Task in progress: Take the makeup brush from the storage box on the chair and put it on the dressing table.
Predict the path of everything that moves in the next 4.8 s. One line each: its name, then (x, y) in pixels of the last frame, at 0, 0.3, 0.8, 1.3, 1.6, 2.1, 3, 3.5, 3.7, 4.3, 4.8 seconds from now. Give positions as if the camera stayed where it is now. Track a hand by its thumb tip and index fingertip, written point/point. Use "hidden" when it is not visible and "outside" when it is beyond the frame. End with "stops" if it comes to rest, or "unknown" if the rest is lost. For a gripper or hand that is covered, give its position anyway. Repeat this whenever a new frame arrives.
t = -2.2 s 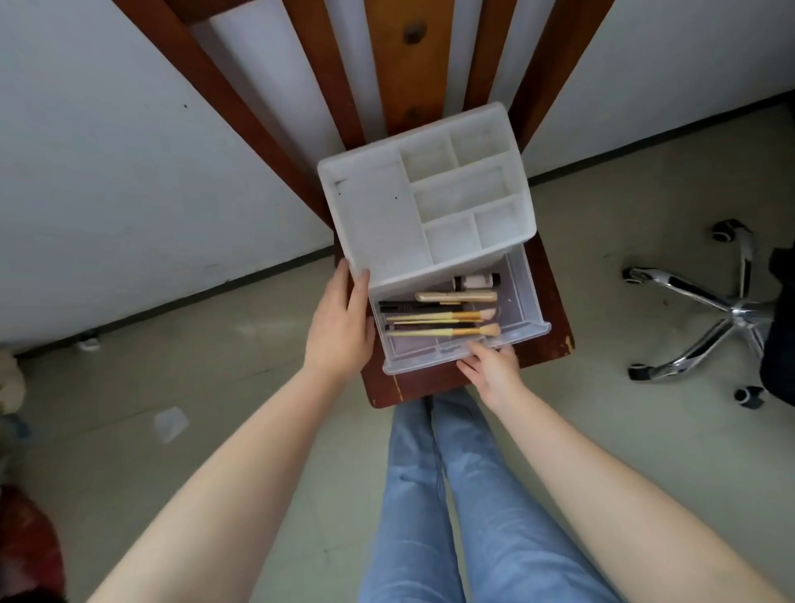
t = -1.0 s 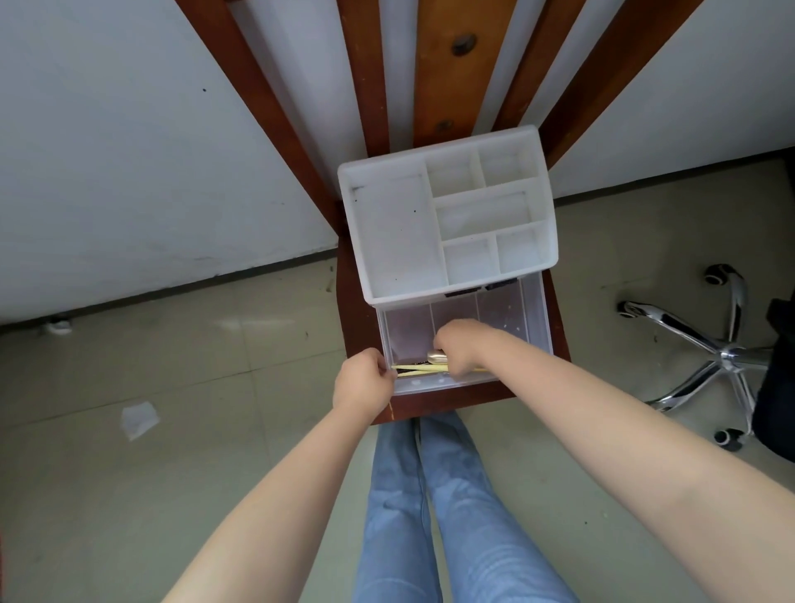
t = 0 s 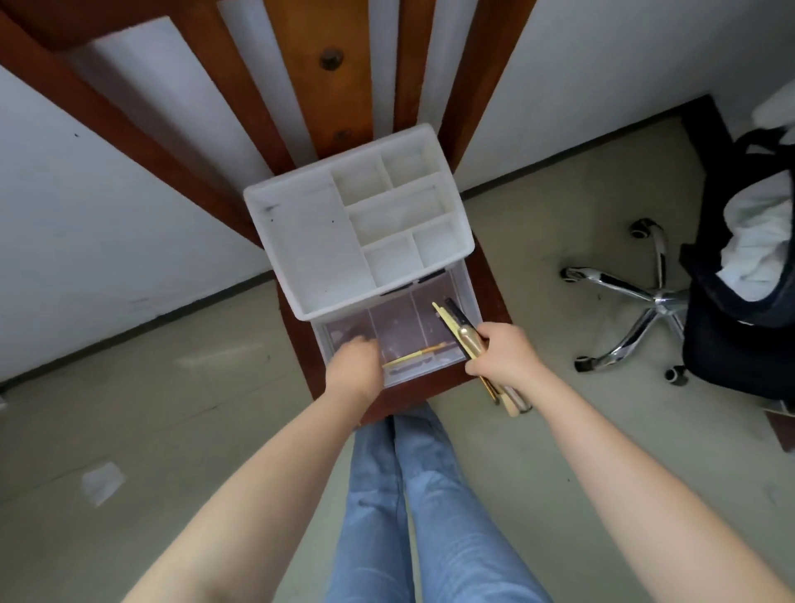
clear plastic drawer: (397, 331) (397, 331) (397, 331) (397, 331) (397, 331) (397, 331) (397, 331) (389, 324) (387, 323) (374, 334) (379, 328)
bunch of gold makeup brushes: (481, 357) (479, 375) (474, 382) (470, 383) (466, 372) (465, 373) (464, 371) (465, 370) (467, 381) (450, 376) (434, 371)
bunch of thin brush and dark cosmetics: (414, 357) (421, 354) (420, 353) (426, 357) (413, 328) (427, 288) (424, 309) (419, 332) (417, 339) (398, 366) (385, 385)
left hand: (368, 357)/(370, 353) (381, 354)/(386, 350) (393, 350)/(397, 344) (417, 354)/(416, 354) (407, 330)/(409, 322) (415, 297)/(419, 285) (392, 349)/(415, 314) (427, 323)/(424, 310) (424, 322)/(423, 337) (404, 339)/(399, 328) (395, 386)/(381, 385)
right hand: (468, 370)/(472, 358) (464, 384)/(464, 362) (458, 388)/(463, 376) (457, 388)/(465, 377) (456, 378)/(466, 372) (456, 377)/(460, 365) (459, 378)/(463, 367) (456, 373)/(463, 364) (457, 384)/(465, 372) (445, 386)/(447, 371) (423, 376)/(425, 365)

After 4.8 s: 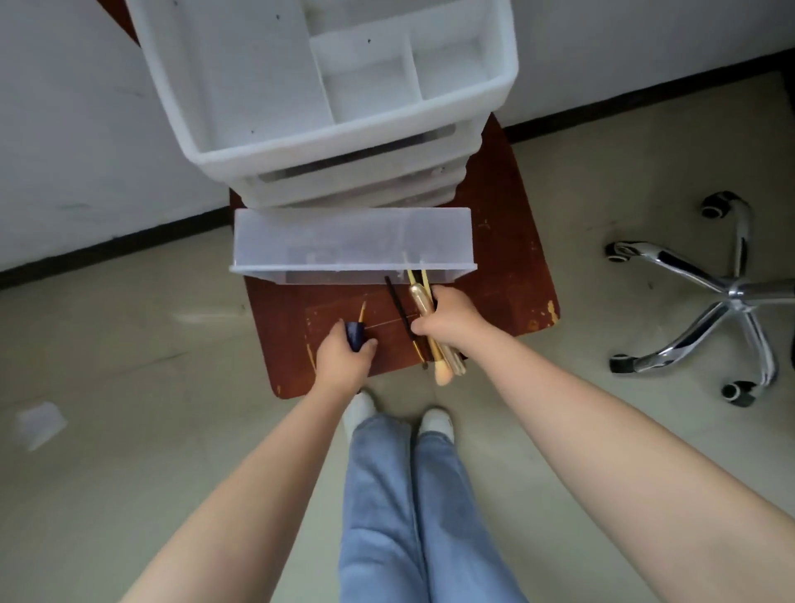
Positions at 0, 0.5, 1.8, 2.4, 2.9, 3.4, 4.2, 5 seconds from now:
clear plastic drawer: (354, 246) (354, 246) (374, 300) (377, 296) (368, 256) (348, 182) (373, 178) hidden
bunch of gold makeup brushes: (430, 326) (461, 320) (477, 351) (479, 329) (486, 302) (478, 196) (564, 226) hidden
bunch of thin brush and dark cosmetics: (356, 333) (384, 322) (317, 371) (296, 382) (256, 347) (260, 250) (374, 228) hidden
small dark blue and white bottle: (355, 334) (391, 321) (341, 376) (319, 393) (290, 360) (290, 258) (406, 242) hidden
left hand: (373, 338)/(355, 337) (395, 321)/(371, 320) (305, 383)/(319, 377) (287, 384)/(294, 395) (250, 356)/(255, 363) (248, 314)/(250, 280) (382, 222)/(388, 204) unknown
right hand: (412, 328)/(417, 314) (451, 331)/(453, 314) (478, 370)/(476, 344) (506, 383)/(486, 350) (513, 330)/(483, 315) (493, 265)/(479, 216) (570, 239)/(567, 200) unknown

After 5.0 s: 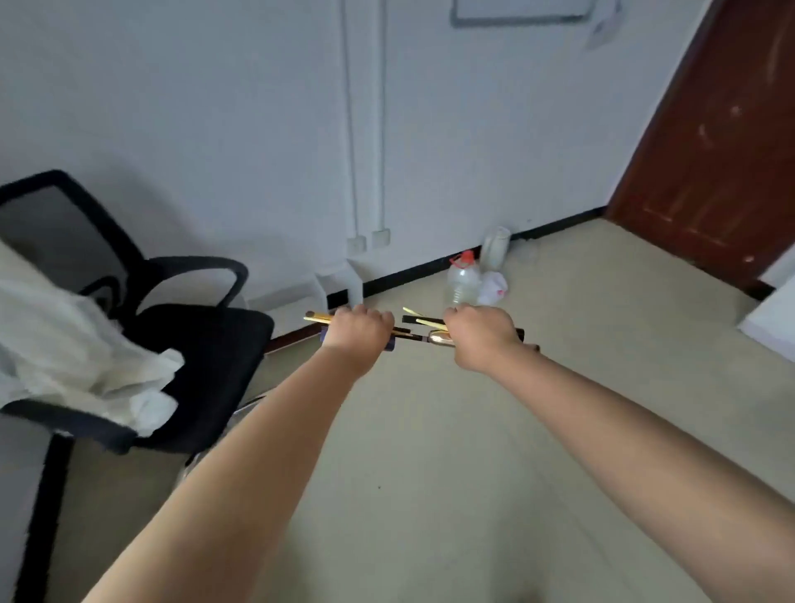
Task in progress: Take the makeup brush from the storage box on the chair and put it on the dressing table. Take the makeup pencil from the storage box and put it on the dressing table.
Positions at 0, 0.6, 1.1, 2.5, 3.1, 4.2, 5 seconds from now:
bunch of gold makeup brushes: (460, 333) outside outside outside outside outside hidden
bunch of thin brush and dark cosmetics: (360, 328) outside outside outside outside stops
small dark blue and white bottle: (383, 343) outside outside outside outside outside outside
left hand: (381, 331)/(380, 320) outside outside outside outside outside outside
right hand: (468, 339)/(452, 322) outside outside outside outside outside outside

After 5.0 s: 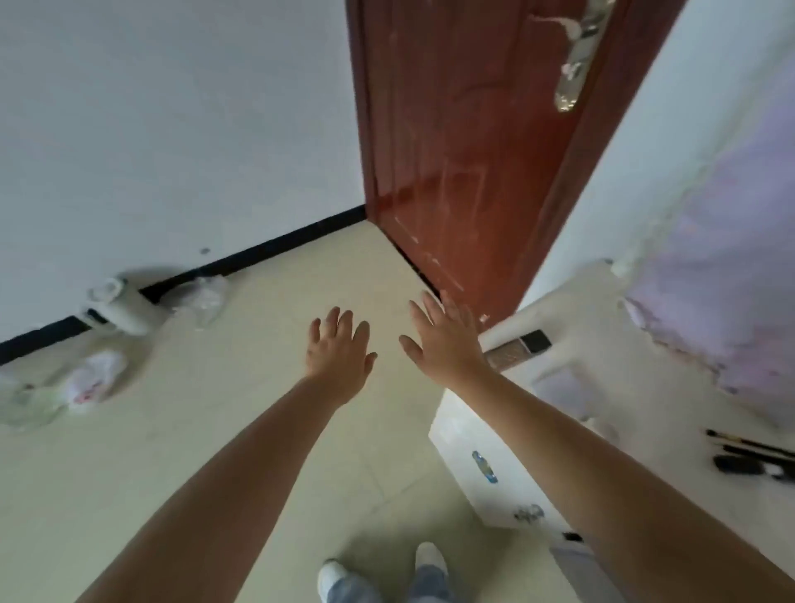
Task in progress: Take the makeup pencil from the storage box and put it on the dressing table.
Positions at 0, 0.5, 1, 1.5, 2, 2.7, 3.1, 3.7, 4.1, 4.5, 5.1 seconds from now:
left hand: (374, 345)/(363, 310) outside unknown
right hand: (404, 330)/(412, 294) outside unknown

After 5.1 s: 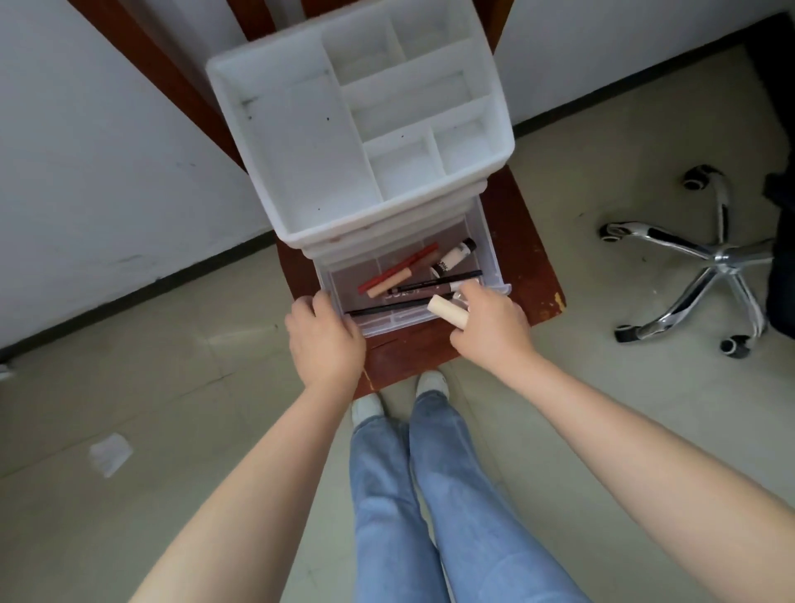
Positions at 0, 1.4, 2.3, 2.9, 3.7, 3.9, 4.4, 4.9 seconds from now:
clear plastic drawer: (410, 280) (409, 266) (402, 249) (397, 249) hidden hidden hidden hidden
bunch of makeup pencils: (410, 282) (474, 255) (321, 314) (352, 349) hidden hidden hidden hidden
bunch of beige and pink cosmetic tubes: (466, 315) (515, 327) (447, 274) (514, 304) hidden hidden hidden hidden
left hand: (340, 317)/(321, 295) (420, 281)/(420, 268) (305, 350)/(302, 325) (320, 350)/(334, 323) unknown
right hand: (457, 329)/(456, 297) (491, 324)/(486, 296) (435, 296)/(436, 299) (504, 341)/(484, 312) unknown

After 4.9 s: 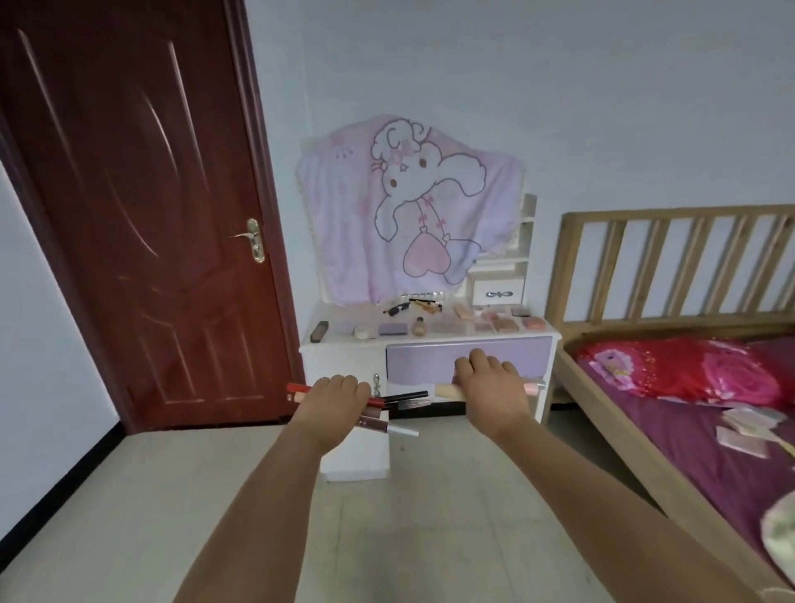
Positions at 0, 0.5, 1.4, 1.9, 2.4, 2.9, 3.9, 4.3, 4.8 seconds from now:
bunch of makeup pencils: (358, 404) (373, 298) (390, 305) (385, 310) (378, 310) stops
bunch of beige and pink cosmetic tubes: (489, 389) (458, 290) (419, 305) stops
small dark blue and white bottle: hidden (397, 309) (397, 309) (397, 309) hidden hidden (394, 314) (386, 315) (343, 308)
small black cosmetic bottle: hidden hidden hidden hidden hidden (408, 316) (407, 312) (399, 314) (366, 301)
left hand: (319, 443)/(340, 416) (368, 292)/(373, 287) (387, 304)/(386, 303) (384, 310)/(380, 307) (375, 312)/(367, 307) (395, 314)/(395, 312) (393, 316)/(391, 317) (385, 315)/(383, 318) (345, 310)/(343, 311)
right hand: (476, 400)/(465, 375) (453, 289)/(448, 278) (417, 310)/(411, 307) (397, 313)/(405, 303) (393, 312)/(398, 306) (410, 312)/(405, 306) (408, 310)/(403, 311) (399, 311)/(398, 313) (364, 301)/(363, 299)

